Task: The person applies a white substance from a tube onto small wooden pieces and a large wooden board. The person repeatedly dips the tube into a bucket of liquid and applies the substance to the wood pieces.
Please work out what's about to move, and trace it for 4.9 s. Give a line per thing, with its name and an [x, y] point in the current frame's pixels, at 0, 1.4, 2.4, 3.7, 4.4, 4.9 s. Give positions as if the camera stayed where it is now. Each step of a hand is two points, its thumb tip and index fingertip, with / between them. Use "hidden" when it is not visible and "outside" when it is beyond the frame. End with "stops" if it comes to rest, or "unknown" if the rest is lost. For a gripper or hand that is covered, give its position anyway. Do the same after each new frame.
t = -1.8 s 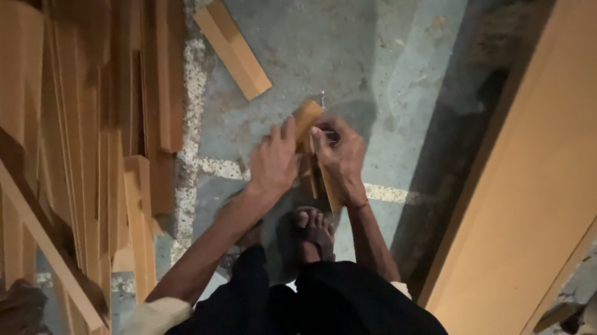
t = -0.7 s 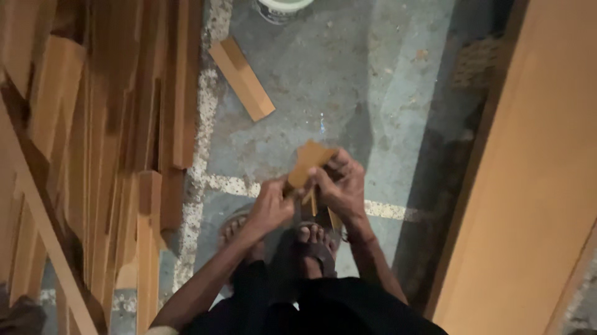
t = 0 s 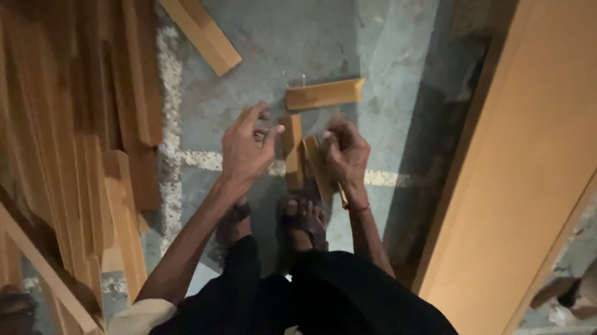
short brown angled piece: [292, 151] [268, 76] [268, 60] stops
short brown angled piece: [316, 167] [316, 167] [304, 159] [284, 123] [312, 12] [312, 12]
short brown angled piece: [340, 189] [337, 184] hidden hidden [302, 155] [136, 187]
left hand: [280, 130]/[266, 105] [266, 92]/[211, 37] [306, 155]/[319, 142] [289, 117]/[296, 104] [258, 145]/[254, 126] [205, 192]/[174, 168]
right hand: [328, 135]/[329, 127] [331, 149]/[339, 142] [300, 182]/[309, 181] [294, 159]/[298, 157] [304, 165]/[313, 159] [251, 159]/[247, 144]

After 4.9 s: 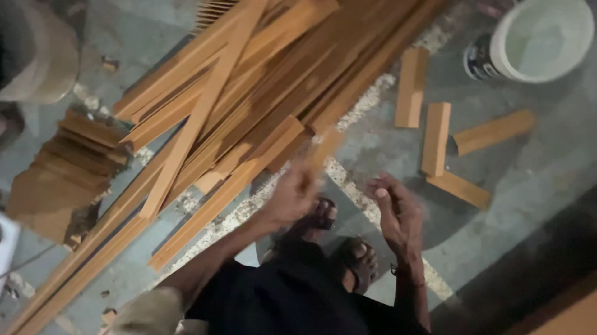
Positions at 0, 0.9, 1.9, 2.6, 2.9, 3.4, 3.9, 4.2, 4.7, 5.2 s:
short brown angled piece: [436, 140] [436, 140] [436, 140] [425, 119] [428, 121] [433, 135] [426, 77] [441, 76] [521, 53] outside
white foam strip: hidden hidden [550, 57] [581, 38] [524, 39] outside outside outside [589, 76] [568, 78]
left hand: [315, 186]/[304, 153] [290, 137]/[268, 93] [391, 177]/[382, 146] [414, 173]/[431, 151] [419, 165]/[418, 138] [398, 159]/[422, 127] [415, 101]/[431, 95] [423, 107]/[443, 91] [504, 40]/[496, 79] outside/[536, 24]
right hand: [382, 192]/[381, 179] [388, 203]/[399, 189] [579, 53]/[566, 70] [584, 47]/outside [520, 43]/[529, 30] outside outside outside outside outside/[576, 81]

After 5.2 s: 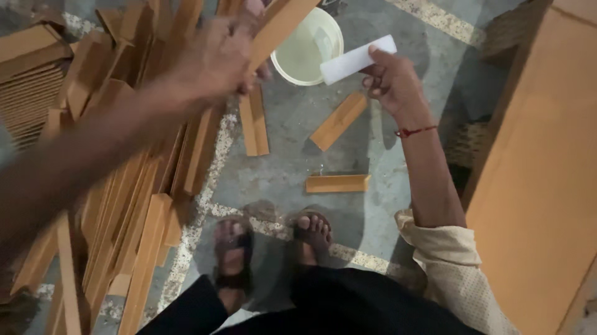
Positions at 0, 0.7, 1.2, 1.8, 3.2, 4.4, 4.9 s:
short brown angled piece: [278, 26] [307, 111] [327, 115] [321, 118] [326, 125] [290, 109] [298, 127]
white foam strip: [358, 60] [372, 69] [377, 89] [371, 103] [390, 92] [320, 143] [333, 109]
left hand: [256, 8]/[269, 57] [279, 129]/[311, 144] [296, 136]/[326, 138] [282, 147]/[320, 122] [310, 141]/[323, 122] [263, 102]/[306, 78] [282, 107]/[309, 101]
right hand: [376, 50]/[367, 58] [386, 68]/[376, 72] [346, 93]/[356, 87] [344, 108]/[353, 101] [362, 95]/[377, 88] [307, 150]/[307, 135] [304, 109]/[314, 92]

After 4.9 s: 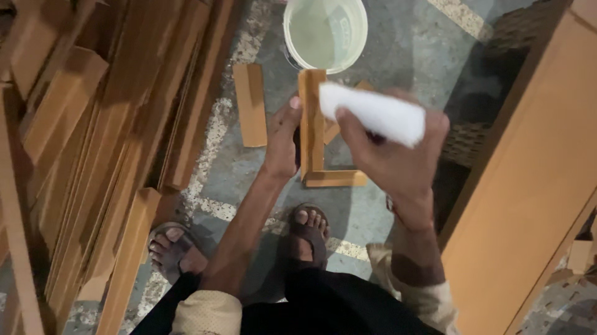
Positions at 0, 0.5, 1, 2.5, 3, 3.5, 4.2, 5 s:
short brown angled piece: [312, 124] [296, 110] [321, 73] [299, 85] [307, 113] [306, 106] [255, 94] [260, 108]
white foam strip: [372, 114] [321, 173] [355, 107] [343, 165] [348, 81] [373, 100] [361, 10] [356, 8]
left hand: [296, 99]/[323, 93] [279, 89]/[305, 73] [305, 51]/[325, 36] [272, 51]/[298, 37] [285, 72]/[311, 71] [297, 67]/[311, 70] [225, 66]/[241, 48] [229, 79]/[239, 56]
right hand: [338, 112]/[350, 92] [306, 171]/[308, 158] [336, 110]/[346, 94] [325, 163]/[328, 144] [321, 88]/[329, 79] [340, 103]/[355, 85] [344, 24]/outside [352, 14]/[359, 19]

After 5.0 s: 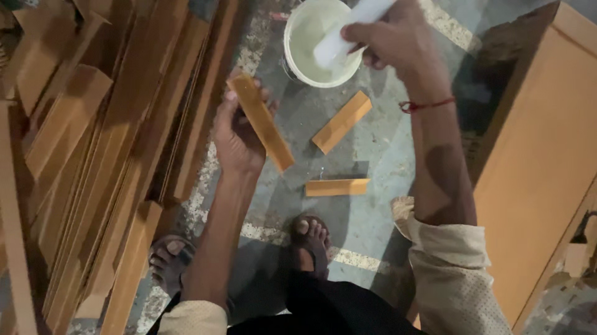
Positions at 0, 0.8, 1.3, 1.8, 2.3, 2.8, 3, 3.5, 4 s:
short brown angled piece: [261, 122] [274, 114] [277, 112] [272, 109] [306, 140] [307, 152] [301, 149] [303, 151] [306, 150]
white foam strip: [353, 28] [322, 178] [315, 153] [334, 183] [330, 126] [365, 110] [336, 146] [346, 131] [352, 124]
left hand: [232, 95]/[241, 73] [246, 87]/[253, 58] [260, 92]/[264, 64] [245, 85]/[255, 58] [289, 111]/[303, 97] [300, 124]/[310, 105] [297, 126]/[305, 105] [299, 129]/[306, 106] [303, 127]/[310, 106]
right hand: [349, 33]/[355, 37] [312, 184]/[314, 168] [304, 158]/[307, 142] [324, 181]/[328, 165] [320, 125]/[330, 104] [339, 113]/[352, 99] [317, 147]/[326, 131] [328, 134]/[336, 118] [334, 129]/[343, 111]

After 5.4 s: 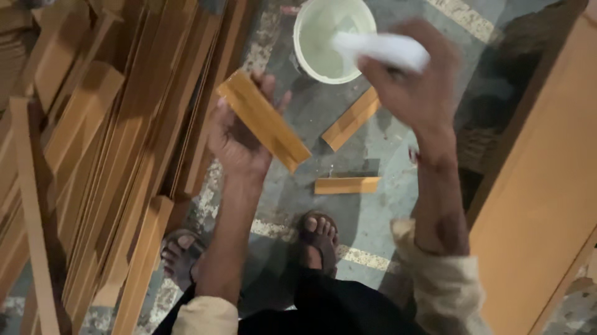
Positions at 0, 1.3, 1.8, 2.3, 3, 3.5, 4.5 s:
short brown angled piece: [264, 120] [269, 113] [274, 117] [296, 130] [294, 130] [295, 129] [321, 150]
white foam strip: [381, 50] [377, 82] [329, 150] [341, 122] [367, 143] [373, 197] [395, 111]
left hand: [224, 104]/[246, 77] [228, 100]/[258, 75] [239, 101]/[277, 79] [259, 110]/[296, 86] [262, 110]/[301, 92] [261, 104]/[297, 89] [293, 131]/[327, 118]
right hand: [366, 60]/[381, 46] [378, 88]/[372, 87] [318, 161]/[321, 146] [328, 137]/[338, 128] [347, 158]/[354, 144] [353, 211]/[357, 189] [374, 114]/[381, 105]

